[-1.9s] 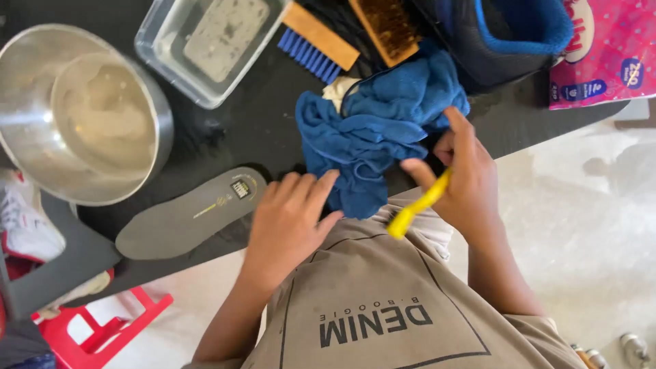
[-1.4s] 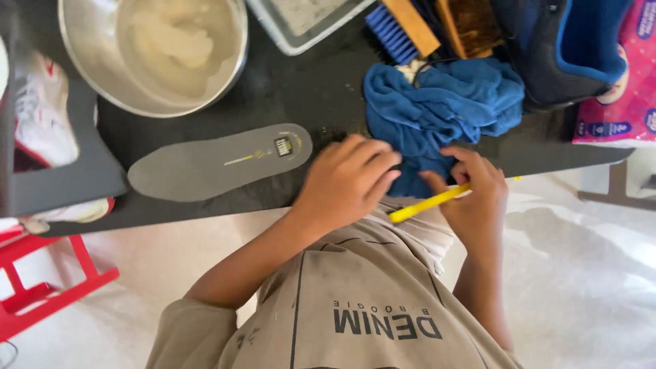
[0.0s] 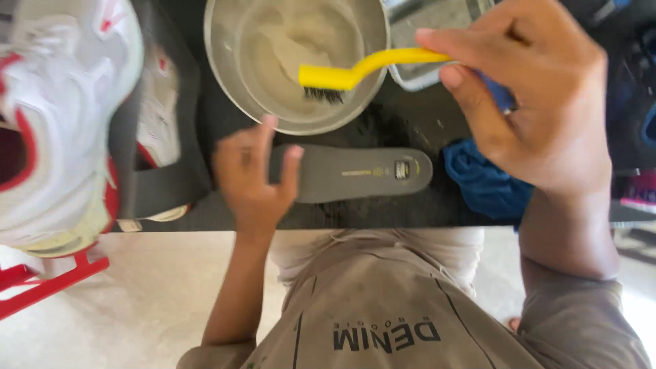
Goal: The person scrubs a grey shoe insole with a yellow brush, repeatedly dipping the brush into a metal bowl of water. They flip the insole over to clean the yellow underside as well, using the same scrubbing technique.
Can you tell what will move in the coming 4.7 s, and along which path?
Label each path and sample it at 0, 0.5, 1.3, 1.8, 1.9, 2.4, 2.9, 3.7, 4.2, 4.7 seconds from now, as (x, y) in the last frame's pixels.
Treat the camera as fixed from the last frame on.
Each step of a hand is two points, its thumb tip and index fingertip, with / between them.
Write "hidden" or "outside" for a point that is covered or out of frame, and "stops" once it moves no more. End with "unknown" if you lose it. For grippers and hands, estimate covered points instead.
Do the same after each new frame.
yellow brush: (395, 57) (353, 63) outside (497, 35) (497, 35) (493, 39) (488, 43) (500, 41) (471, 140) (418, 164)
grey shoe insole: (338, 173) (338, 173) (338, 173) (338, 173) (338, 173) (338, 173) (338, 173) (345, 169) (354, 159) (354, 158)
left hand: (295, 148)/(269, 120) (284, 134)/(286, 122) (347, 172)/(348, 155) (453, 123)/(442, 107) (449, 118)/(439, 105) (447, 108)/(436, 102) (446, 111)/(434, 105) (382, 186)/(383, 156) (370, 182)/(364, 142) (368, 183)/(364, 139)
right hand: (447, 60)/(429, 34) (384, 56)/(350, 49) outside (519, 35)/(531, 40) (520, 35)/(531, 38) (517, 41)/(532, 41) (514, 46)/(529, 46) (543, 40)/(525, 50) (504, 115)/(509, 129) (440, 137)/(449, 149)

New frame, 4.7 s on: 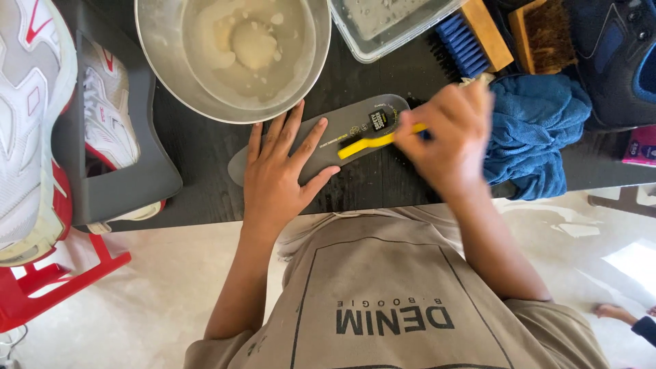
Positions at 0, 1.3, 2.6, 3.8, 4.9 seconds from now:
yellow brush: (385, 139) (381, 137) (395, 109) (380, 153) (412, 101)
right hand: (407, 108)/(417, 120) (387, 101)/(409, 124) (430, 64)/(447, 91) (388, 115)/(412, 138) (439, 59)/(466, 94)

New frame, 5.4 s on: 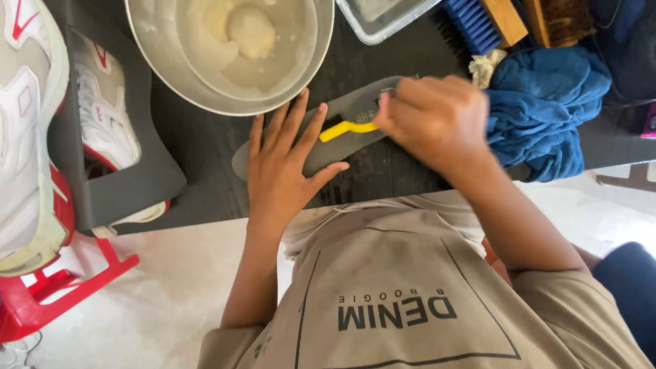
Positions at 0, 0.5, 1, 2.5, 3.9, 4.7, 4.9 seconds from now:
yellow brush: (367, 127) (406, 96) (422, 99) (347, 152) (344, 55) (339, 0) outside
left hand: (347, 162)/(324, 104) (346, 160)/(320, 104) (348, 161)/(323, 106) (349, 165)/(324, 108) (333, 160)/(303, 135) (317, 162)/(304, 144) (353, 160)/(347, 146)
right hand: (386, 88)/(410, 125) (434, 52)/(463, 85) (459, 51)/(479, 82) (356, 113)/(385, 141) (385, 69)/(378, 49) (366, 15)/(363, 1) outside

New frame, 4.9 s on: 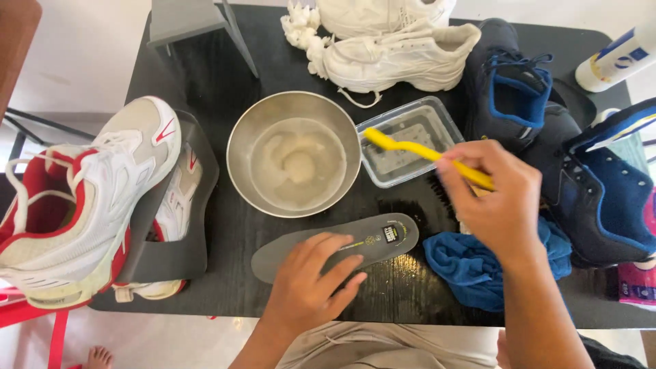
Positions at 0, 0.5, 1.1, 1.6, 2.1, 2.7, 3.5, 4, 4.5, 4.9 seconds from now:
yellow brush: (425, 153) (450, 162) (452, 156) (452, 175) (418, 206) (402, 213) (400, 211) (416, 197) (401, 232) (391, 249)
grey shoe insole: (335, 247) (335, 247) (341, 244) (348, 246) stops
left hand: (361, 273)/(357, 261) (405, 233)/(397, 195) (366, 267)/(360, 230) (373, 251)/(364, 217) (372, 255)/(362, 211) (375, 259)/(361, 214) (377, 266)/(355, 210) (379, 267)/(353, 206) (360, 233)/(353, 217) (341, 228)/(353, 220)
right hand: (441, 160)/(449, 158) (459, 163)/(463, 166) (486, 160)/(472, 152) (470, 164)/(472, 174) (426, 202)/(434, 203) (407, 205)/(416, 207) (406, 204)/(414, 204) (426, 187)/(436, 186) (400, 204)/(433, 223) (385, 218)/(416, 234)

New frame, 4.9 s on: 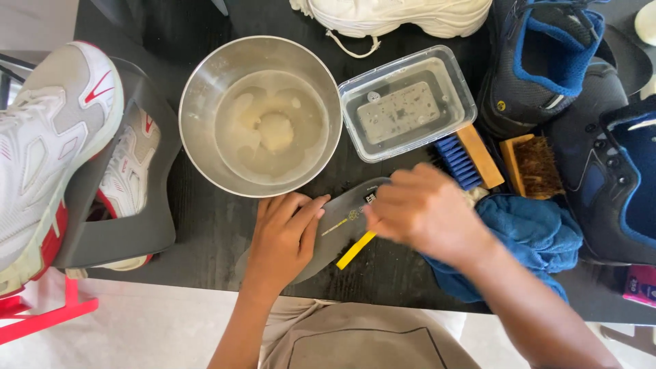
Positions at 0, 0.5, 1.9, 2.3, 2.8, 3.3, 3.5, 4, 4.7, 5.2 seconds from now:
yellow brush: (366, 239) (376, 200) (353, 218) (374, 217) (353, 231) (375, 201) (347, 239) (396, 186) (459, 174) (437, 145)
grey shoe insole: (321, 230) (322, 228) (317, 231) (320, 230) (318, 230) (320, 231) (318, 232) (322, 232) (346, 254) (276, 266)
left hand: (314, 209)/(328, 200) (311, 211)/(328, 202) (301, 211)/(325, 199) (314, 212)/(326, 201) (305, 212)/(325, 205) (304, 215)/(326, 206) (305, 213)/(326, 206) (313, 215)/(325, 206) (333, 254)/(333, 253) (273, 297)/(239, 322)
right hand: (363, 204)/(397, 223) (388, 166)/(414, 196) (364, 192)/(384, 211) (379, 184)/(409, 206) (364, 202)/(387, 220) (385, 171)/(412, 189) (351, 219)/(381, 230) (412, 153)/(438, 180) (500, 138)/(478, 172) (479, 142)/(449, 157)

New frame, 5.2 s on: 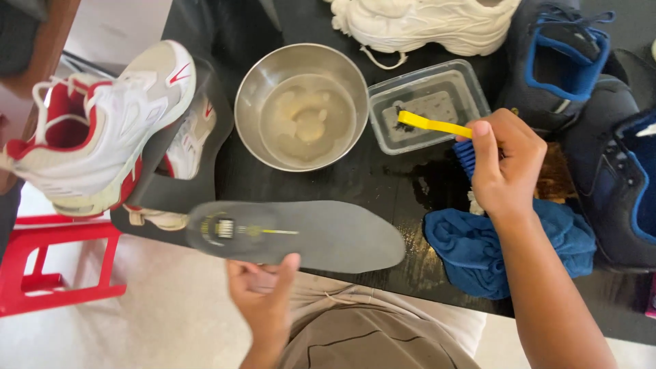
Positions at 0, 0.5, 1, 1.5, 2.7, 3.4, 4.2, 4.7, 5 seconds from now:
yellow brush: (447, 127) (412, 138) (316, 115) (394, 98) (469, 122) (408, 227) (366, 224) (417, 234) (393, 228)
grey shoe insole: (297, 236) (330, 210) (330, 210) (330, 210) (330, 210) (325, 208) stops
left hand: (292, 259)/(260, 276) (300, 246)/(283, 277) (309, 191)/(296, 168) (308, 206)/(311, 202) (352, 198)/(357, 199) (338, 222)/(337, 190) (338, 225)/(328, 181) (345, 226)/(324, 180) (348, 231)/(316, 175)
right hand: (482, 121)/(459, 141) (431, 147)/(433, 128) (342, 121)/(331, 113) (417, 100)/(412, 99) (496, 140)/(489, 129) (428, 241)/(432, 247) (393, 234)/(377, 230) (434, 248)/(422, 243) (414, 245)/(404, 241)

